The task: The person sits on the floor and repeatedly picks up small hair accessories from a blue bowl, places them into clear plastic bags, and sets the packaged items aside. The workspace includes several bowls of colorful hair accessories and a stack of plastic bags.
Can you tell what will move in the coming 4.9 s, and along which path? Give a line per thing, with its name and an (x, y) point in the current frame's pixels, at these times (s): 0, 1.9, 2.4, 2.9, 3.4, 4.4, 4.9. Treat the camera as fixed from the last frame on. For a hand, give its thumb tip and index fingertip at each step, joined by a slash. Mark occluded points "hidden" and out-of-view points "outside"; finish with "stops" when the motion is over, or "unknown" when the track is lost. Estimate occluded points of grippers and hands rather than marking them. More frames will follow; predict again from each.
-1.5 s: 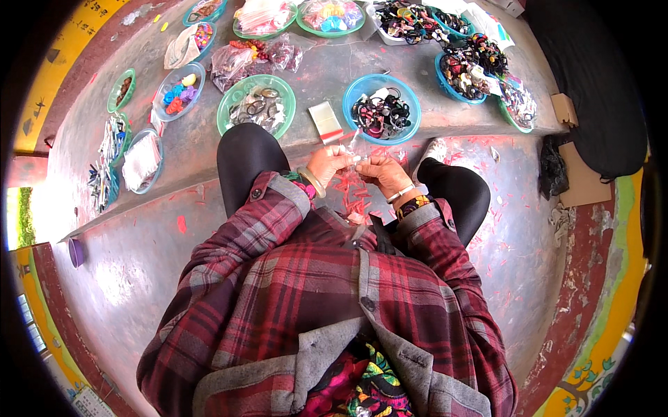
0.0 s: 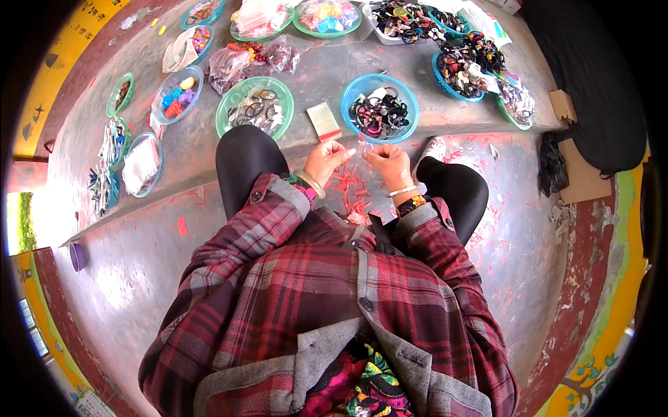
single clear plastic bag: (358, 151) (361, 157) (356, 152) (355, 157) (354, 162) (357, 166) (352, 170)
left hand: (350, 152)/(346, 154) (354, 158)/(355, 160) (352, 161)/(349, 161) (355, 167)/(349, 167) (353, 169)/(348, 167) (349, 175)/(356, 174) (347, 179)/(354, 170)
right hand: (366, 155)/(373, 161) (364, 164)/(366, 165) (360, 166)/(361, 166) (365, 160)/(364, 149) (364, 168)/(363, 161) (359, 170)/(363, 170) (359, 172)/(360, 171)

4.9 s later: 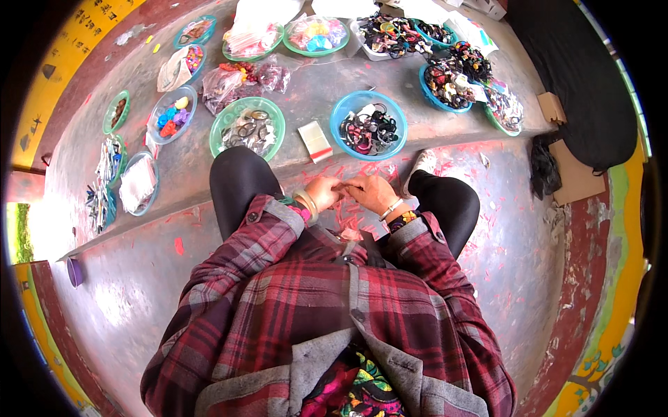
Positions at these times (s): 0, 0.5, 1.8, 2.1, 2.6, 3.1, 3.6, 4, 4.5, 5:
dark hair tie with amber ornament: hidden hidden hidden hidden (364, 133) (348, 169) (348, 171) (345, 176) (343, 178) (344, 184)
left hand: (339, 195)/(345, 187) (339, 187)/(343, 182) (333, 173)/(334, 178) (338, 177)/(337, 184) (336, 178)/(336, 185) (333, 176)/(336, 180) (334, 179)/(341, 178) (337, 181)/(336, 183) (335, 183)/(336, 185) (338, 184)/(341, 186)
right hand: (350, 188)/(351, 188) (355, 181)/(352, 177) (369, 144)/(364, 142) (363, 147)/(357, 143) (366, 130)/(365, 128) (360, 158)/(354, 159) (360, 165)/(356, 160) (359, 171)/(354, 168) (356, 173)/(351, 168) (351, 181)/(349, 180)

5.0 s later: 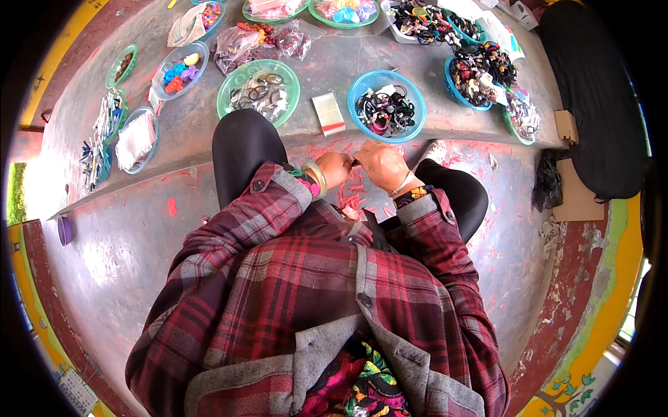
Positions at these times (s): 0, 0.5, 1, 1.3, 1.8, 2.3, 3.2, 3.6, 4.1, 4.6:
single clear plastic bag: (354, 162) (354, 160) (357, 158) (357, 157) (355, 153) (359, 144) (351, 152) (353, 155) (348, 164) (351, 162)
left hand: (348, 162)/(351, 163) (351, 154)/(355, 161) (352, 149)/(361, 148) (350, 146)/(362, 148) (345, 138)/(356, 144) (352, 146)/(357, 147) (343, 135)/(352, 136) (348, 140)/(357, 141) (353, 149)/(360, 148) (355, 157)/(361, 157)
right hand: (364, 160)/(361, 159) (367, 153)/(367, 151) (373, 151)/(361, 145) (376, 151)/(364, 140) (367, 148)/(367, 147) (374, 139)/(372, 140) (367, 144)/(364, 146) (374, 139)/(370, 143) (362, 147)/(361, 142) (358, 158)/(361, 158)

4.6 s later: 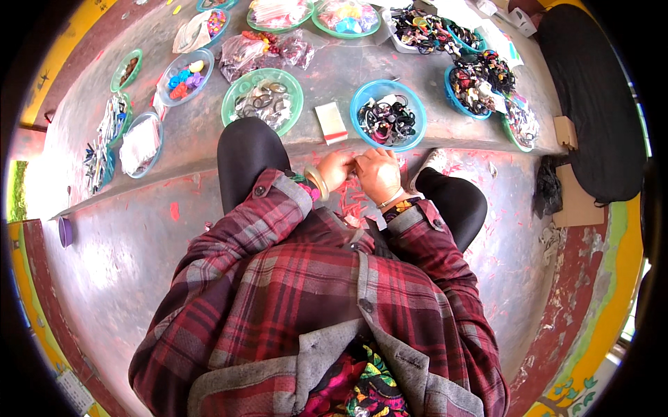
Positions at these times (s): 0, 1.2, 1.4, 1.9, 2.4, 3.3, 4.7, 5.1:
single clear plastic bag: (353, 170) (353, 169) (353, 168) (354, 165) (354, 167) (344, 161) (344, 153) (341, 154)
dark hair tie with amber ornament: (353, 171) hidden hidden (353, 167) (350, 166) (344, 164) (344, 157) (342, 159)
left hand: (357, 165)/(363, 165) (353, 170)/(357, 171) (351, 167)/(358, 166) (352, 160)/(360, 157) (354, 167)/(358, 166) (342, 148)/(350, 148) (340, 143)/(345, 144) (339, 143)/(346, 144)
right hand: (360, 167)/(362, 166) (359, 169)/(362, 168) (361, 163)/(363, 162) (365, 158)/(363, 154) (361, 162)/(362, 161) (387, 152)/(385, 152) (378, 190)/(378, 187) (378, 169)/(373, 166)

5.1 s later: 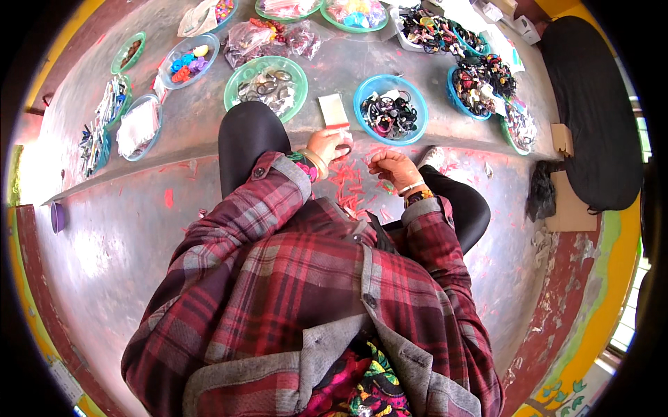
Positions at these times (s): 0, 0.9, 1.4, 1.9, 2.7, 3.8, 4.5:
single clear plastic bag: (343, 144) (357, 159) (359, 162) (360, 162) (358, 160) (359, 164) (323, 126)
dark hair tie with amber ornament: (343, 149) (357, 161) (359, 164) (359, 164) (358, 162) (359, 166) (324, 129)
left hand: (342, 133)/(348, 135) (357, 146)/(361, 147) (353, 142)/(360, 146) (351, 135)/(362, 146) (358, 144)/(361, 148) (360, 150)/(362, 153) (326, 115)/(329, 118)
right hand: (379, 161)/(374, 157) (372, 150)/(369, 149) (375, 151)/(371, 145) (376, 152)/(371, 151) (368, 151)/(366, 148) (371, 152)/(372, 151) (385, 146)/(379, 150)

